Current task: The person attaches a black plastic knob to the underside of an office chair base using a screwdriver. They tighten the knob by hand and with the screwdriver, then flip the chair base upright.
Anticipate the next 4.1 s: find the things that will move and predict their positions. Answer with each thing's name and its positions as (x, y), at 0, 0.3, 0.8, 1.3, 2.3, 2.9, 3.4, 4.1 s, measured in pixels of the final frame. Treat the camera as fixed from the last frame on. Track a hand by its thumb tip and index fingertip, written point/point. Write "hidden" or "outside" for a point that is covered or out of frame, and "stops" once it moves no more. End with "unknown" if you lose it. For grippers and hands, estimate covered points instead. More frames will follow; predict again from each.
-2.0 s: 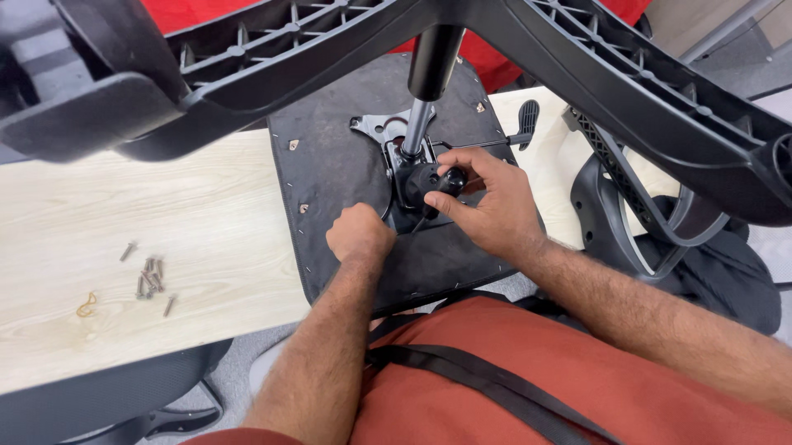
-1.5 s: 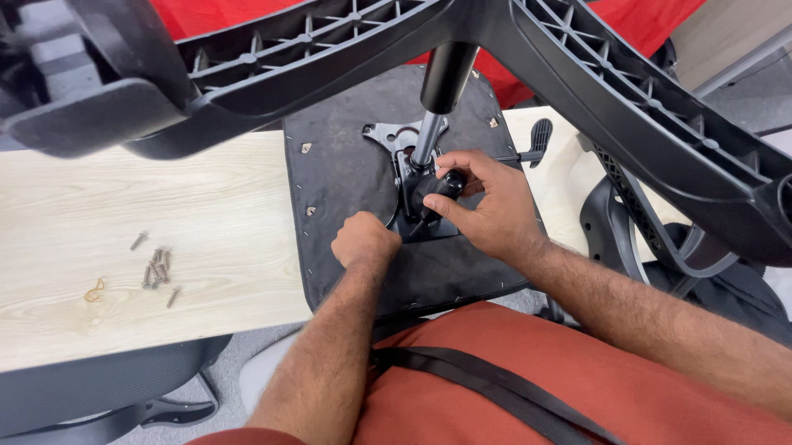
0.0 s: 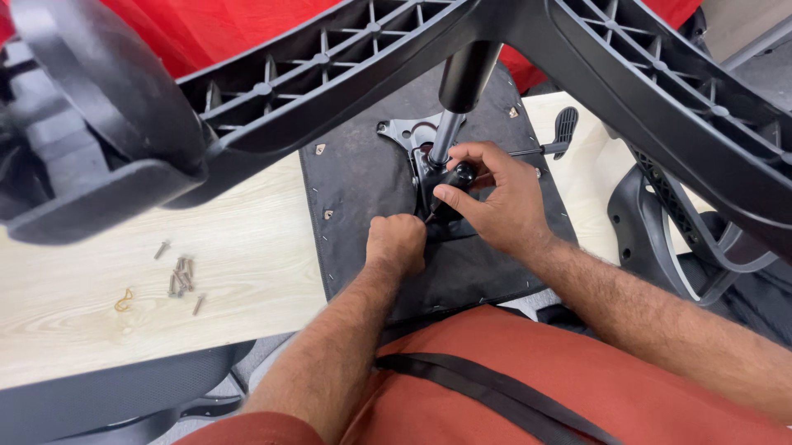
left hand: (413, 253)/(412, 240) (411, 251)/(410, 243) (408, 250)/(410, 244) (400, 249)/(404, 240) (388, 240)/(390, 241) (397, 247)/(394, 238) (400, 246)/(397, 238) (398, 241)/(398, 230)
right hand: (441, 191)/(451, 156) (441, 189)/(454, 150) (453, 176)/(467, 139) (452, 178)/(464, 141) (460, 184)/(471, 145) stops

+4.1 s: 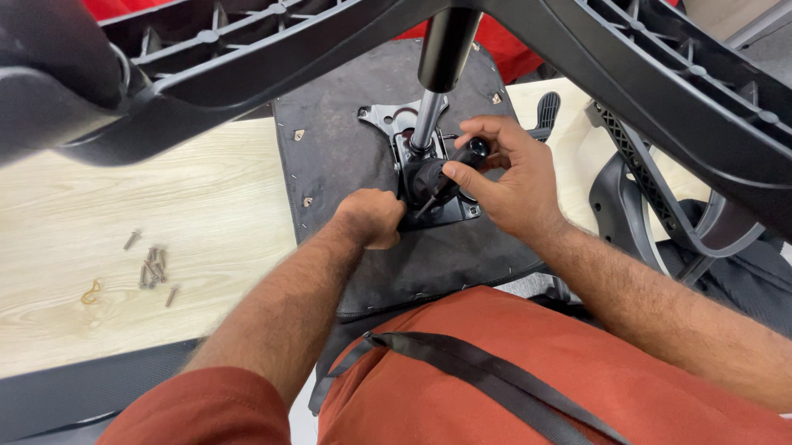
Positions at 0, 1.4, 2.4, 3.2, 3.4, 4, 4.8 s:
black-handled screwdriver: (455, 169) (453, 171) (462, 168) (565, 227) (557, 216) (562, 218) (534, 271)
office chair seat with wheeled base: (408, 173) (408, 173) (408, 173) (404, 169) (413, 166) (421, 165) (392, 170)
left hand: (387, 232)/(387, 221) (173, 285)/(169, 274) (188, 264)/(164, 252) (404, 237)/(341, 177) (391, 283)/(330, 212) (385, 272)/(333, 202) (355, 259)/(286, 251)
right hand: (450, 170)/(464, 129) (445, 171)/(456, 132) (454, 167)/(465, 131) (522, 197)/(536, 183) (516, 214)/(547, 181) (526, 227)/(549, 205) (493, 271)/(490, 256)

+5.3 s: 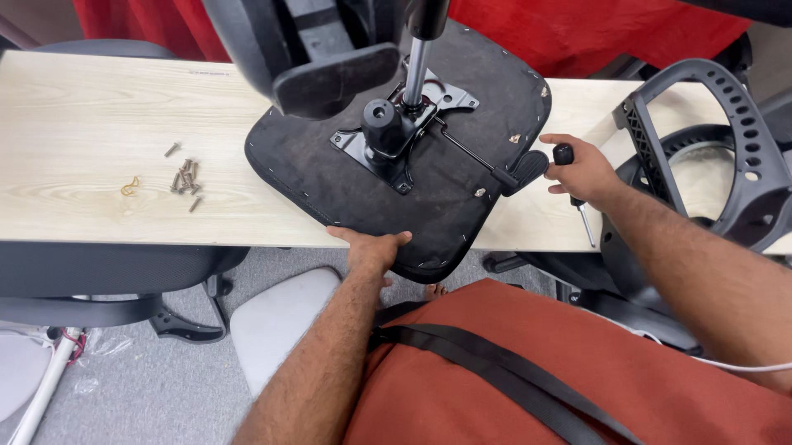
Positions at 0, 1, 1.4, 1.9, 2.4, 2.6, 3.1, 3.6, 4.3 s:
black-handled screwdriver: (574, 188) (550, 142) (558, 137) (577, 148) (568, 156) (568, 169) (578, 191) (556, 181) (553, 220)
office chair seat with wheeled base: (398, 138) (402, 122) (402, 119) (400, 119) (396, 118) (388, 118) (389, 130) stops
left hand: (406, 237)/(325, 230) (396, 228)/(297, 204) (369, 219)/(281, 188) (391, 241)/(307, 230) (374, 244)/(290, 221) (346, 241)/(269, 212) (321, 235)/(247, 202) (317, 243)/(259, 223) (278, 232)/(257, 209)
right hand: (548, 174)/(541, 143) (542, 155)/(530, 121) (546, 154)/(534, 136) (549, 141)/(538, 107) (544, 147)/(532, 112) (544, 161)/(528, 126) (536, 167)/(546, 138) (516, 168)/(534, 174) (507, 218)/(529, 220)

